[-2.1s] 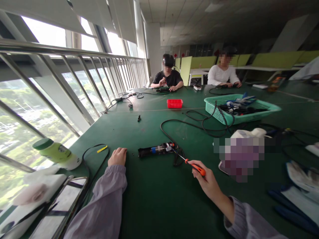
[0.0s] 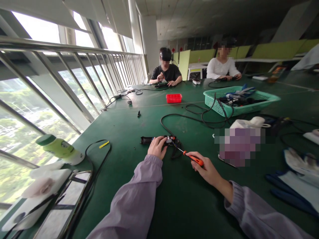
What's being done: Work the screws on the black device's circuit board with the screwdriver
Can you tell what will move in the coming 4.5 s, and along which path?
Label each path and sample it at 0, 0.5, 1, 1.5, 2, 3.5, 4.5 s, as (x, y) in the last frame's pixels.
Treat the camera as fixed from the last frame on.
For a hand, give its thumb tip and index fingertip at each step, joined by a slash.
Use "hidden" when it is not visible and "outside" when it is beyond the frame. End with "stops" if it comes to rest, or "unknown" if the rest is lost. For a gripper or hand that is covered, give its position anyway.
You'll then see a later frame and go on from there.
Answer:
orange-handled screwdriver: (187, 155) (187, 154) (187, 155) (188, 152) (190, 142) (188, 137) (189, 139)
left hand: (164, 145)/(166, 138) (136, 150)/(136, 148) (133, 149)/(135, 150) (131, 149)/(135, 149) (170, 142)/(171, 142) (160, 145)/(158, 137) (162, 146)/(161, 138)
right hand: (191, 162)/(187, 156) (190, 162)/(186, 156) (189, 162)/(186, 156) (191, 159)/(188, 154) (197, 137)/(191, 142) (192, 137)/(195, 133) (193, 136)/(196, 137)

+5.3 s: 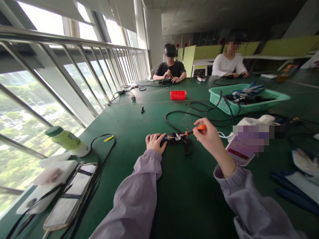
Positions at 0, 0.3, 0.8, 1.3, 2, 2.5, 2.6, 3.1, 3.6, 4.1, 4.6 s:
left hand: (166, 142)/(165, 134) (166, 142)/(165, 134) (149, 134)/(146, 130) (128, 139)/(142, 128) (138, 135)/(152, 126) (147, 135)/(158, 130) (148, 135)/(158, 130) (153, 136)/(158, 131) stops
right hand: (194, 130)/(195, 127) (193, 120)/(192, 128) (194, 122)/(195, 127) (194, 126)/(195, 124) (193, 122)/(194, 135) (191, 126)/(191, 132) (192, 128)/(193, 124) (194, 126)/(193, 122) (193, 127)/(194, 120) (193, 127)/(194, 128) (190, 124)/(191, 135)

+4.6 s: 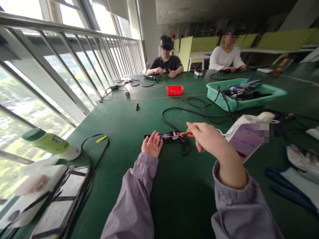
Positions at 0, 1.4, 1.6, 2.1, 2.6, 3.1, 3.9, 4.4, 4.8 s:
right hand: (188, 125)/(189, 136) (189, 128)/(187, 120) (186, 127)/(189, 130) (189, 122)/(189, 125) (194, 124)/(194, 116) (191, 128)/(191, 124) (189, 125)/(192, 138) (188, 127)/(188, 134) (187, 126)/(191, 140)

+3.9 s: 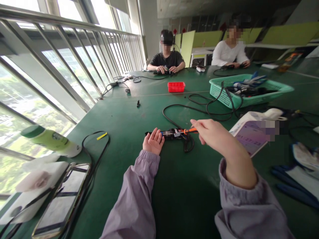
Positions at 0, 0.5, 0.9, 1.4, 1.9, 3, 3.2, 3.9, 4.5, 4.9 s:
orange-handled screwdriver: (188, 131) (187, 131) (187, 131) (187, 129) (188, 127) (188, 129) (188, 127) (188, 127) (194, 133) (194, 134)
right hand: (192, 121)/(195, 135) (192, 123)/(191, 131) (190, 123)/(194, 138) (192, 118)/(191, 124) (191, 120)/(193, 116) (192, 119)/(192, 129) (193, 124)/(192, 118) (193, 127)/(192, 121) (197, 128)/(197, 136) (197, 128)/(197, 135)

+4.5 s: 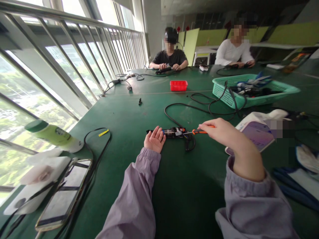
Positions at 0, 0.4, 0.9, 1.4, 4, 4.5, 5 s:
right hand: (199, 126)/(200, 134) (199, 127)/(199, 134) (200, 127)/(198, 130) (203, 127)/(203, 121) (200, 124)/(201, 130) (199, 124)/(200, 129) (201, 127)/(199, 126)

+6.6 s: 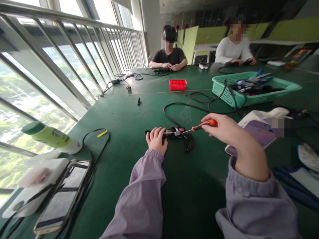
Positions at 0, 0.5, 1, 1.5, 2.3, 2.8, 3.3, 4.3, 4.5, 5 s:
orange-handled screwdriver: (196, 127) (195, 131) (196, 127) (196, 127) (199, 138) (201, 144) (195, 143) (195, 144) (195, 141) (186, 126)
right hand: (202, 126)/(202, 126) (200, 124)/(201, 132) (202, 123)/(202, 124) (202, 126)/(202, 121) (209, 141)/(210, 135) (209, 149)/(205, 146) (204, 149)/(200, 145) (205, 150)/(200, 146) (208, 141)/(200, 140) (190, 118)/(191, 124)

